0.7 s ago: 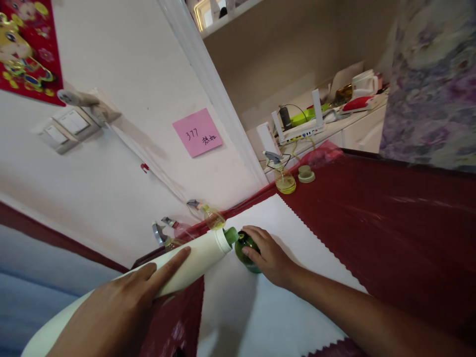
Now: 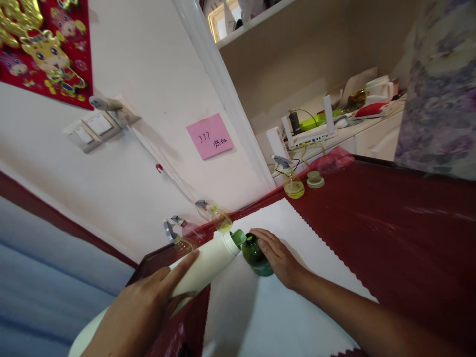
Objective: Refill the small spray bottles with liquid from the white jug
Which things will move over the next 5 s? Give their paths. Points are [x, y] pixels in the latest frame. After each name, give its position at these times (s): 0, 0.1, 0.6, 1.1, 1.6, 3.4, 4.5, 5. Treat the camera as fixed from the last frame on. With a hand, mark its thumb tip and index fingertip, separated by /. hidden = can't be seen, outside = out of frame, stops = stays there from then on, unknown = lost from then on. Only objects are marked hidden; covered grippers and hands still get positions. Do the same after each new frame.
white detergent jug: [167, 288] [167, 291] [172, 284] [196, 264] [206, 261] [194, 257] stops
black pump head: hidden hidden hidden hidden hidden [194, 276] [243, 239] [244, 234]
left hand: [186, 286]/[195, 255] [187, 287]/[194, 257] [164, 272]/[159, 245] [177, 261]/[160, 248] [187, 268]/[169, 258] [206, 282]/[199, 261] [252, 242]/[249, 233] [251, 240]/[248, 232]
right hand: [259, 239]/[249, 232] [259, 239]/[249, 232] [259, 240]/[250, 233] [260, 241]/[251, 233] [260, 244]/[253, 234] [257, 270]/[251, 237] stops

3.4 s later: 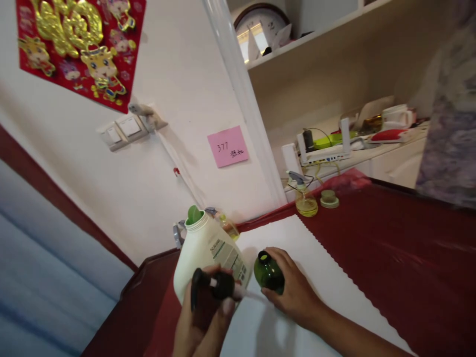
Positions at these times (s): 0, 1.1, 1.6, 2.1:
black pump head: [213, 286] [257, 252] [258, 247] [255, 247]
left hand: [228, 294]/[217, 270] [268, 256]/[264, 247] [266, 255]/[262, 245] [264, 253]/[256, 246]

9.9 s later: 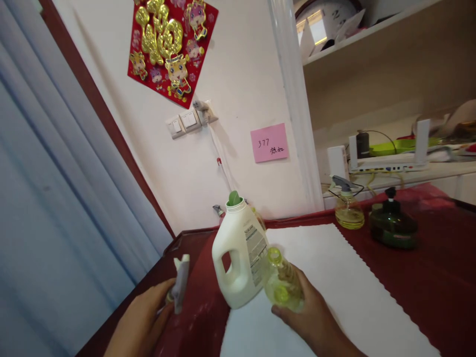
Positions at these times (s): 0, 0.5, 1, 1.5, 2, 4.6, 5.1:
yellow-green translucent bottle: [282, 281] [285, 275] [285, 272] [290, 275] [293, 273] [294, 266] [293, 267]
grey trigger spray head: [179, 284] [196, 307] [201, 301] stops
left hand: [178, 303]/[186, 288] [181, 326]/[195, 311] [199, 305]/[202, 281] [249, 304]/[248, 284] [232, 251]/[227, 248] unknown
right hand: [278, 307]/[282, 263] [283, 296]/[287, 259] [286, 293]/[293, 256] [283, 286]/[291, 253] [291, 273]/[295, 254] [287, 270]/[289, 245] [287, 270]/[289, 246]

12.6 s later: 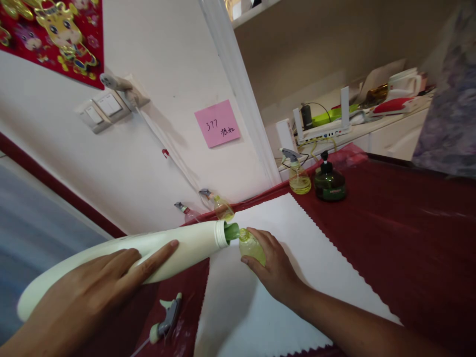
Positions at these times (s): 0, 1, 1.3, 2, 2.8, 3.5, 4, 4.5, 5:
white detergent jug: [129, 264] [129, 265] [155, 250] [184, 234] [212, 223] stops
yellow-green translucent bottle: [252, 249] [253, 249] [253, 249] [253, 255] [255, 256] [258, 260] [255, 257] [253, 254] [251, 252]
grey trigger spray head: [170, 316] [170, 316] [170, 316] [170, 316] [170, 316] [172, 324] [156, 291] [166, 210] [187, 206]
right hand: [246, 255]/[246, 230] [247, 254]/[246, 230] [248, 254]/[247, 230] [249, 254]/[248, 232] [250, 255]/[250, 233] [251, 258]/[255, 235] [249, 255]/[252, 234] [249, 255]/[248, 232] [248, 254]/[247, 231]

